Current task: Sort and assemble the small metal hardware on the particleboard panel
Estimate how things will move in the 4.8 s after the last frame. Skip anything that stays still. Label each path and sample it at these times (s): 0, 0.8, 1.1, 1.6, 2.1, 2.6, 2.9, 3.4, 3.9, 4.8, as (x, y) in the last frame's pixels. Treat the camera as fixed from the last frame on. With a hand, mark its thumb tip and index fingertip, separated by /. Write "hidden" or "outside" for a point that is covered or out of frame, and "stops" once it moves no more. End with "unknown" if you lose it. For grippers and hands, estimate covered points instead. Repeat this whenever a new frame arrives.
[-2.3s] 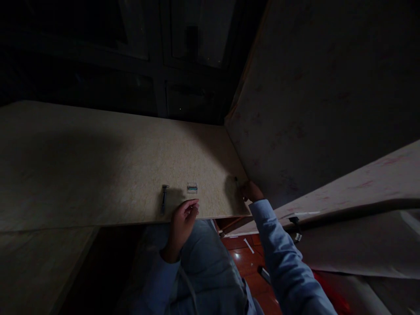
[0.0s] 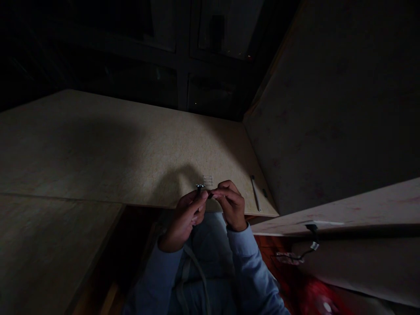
razor handle with blue grip and chrome head: (198, 197) (202, 204) (204, 204) (207, 206) (210, 215) (212, 209) (214, 211) stops
small dark razor blade cartridge: (210, 192) (213, 197) (217, 201) (223, 200) (222, 204) (223, 205) stops
left hand: (208, 194)/(206, 201) (214, 201)/(212, 201) (217, 202)/(217, 205) (207, 194)/(216, 203) (216, 207)/(215, 221) (216, 210)/(211, 224) (217, 210)/(211, 226) (217, 211)/(210, 225) (217, 210)/(210, 226) (217, 214)/(210, 228)
right hand: (215, 195)/(211, 192) (215, 210)/(213, 189) (215, 212)/(213, 194) (220, 211)/(220, 191) (229, 218)/(217, 197) (230, 219)/(216, 198) (232, 219)/(218, 199) (227, 220)/(219, 197) (228, 220)/(220, 197) (224, 223)/(220, 200)

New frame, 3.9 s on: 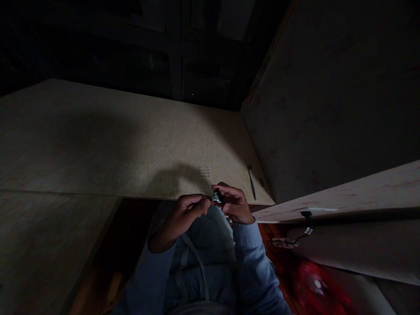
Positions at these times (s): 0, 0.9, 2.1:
razor handle with blue grip and chrome head: (209, 201) (208, 203) (223, 197)
small dark razor blade cartridge: (219, 195) (219, 197) (231, 189)
left hand: (211, 199)/(204, 215) (211, 204)/(205, 217) (227, 199)/(228, 202)
right hand: (222, 209)/(214, 187) (219, 212)/(214, 190) (236, 194)/(226, 183)

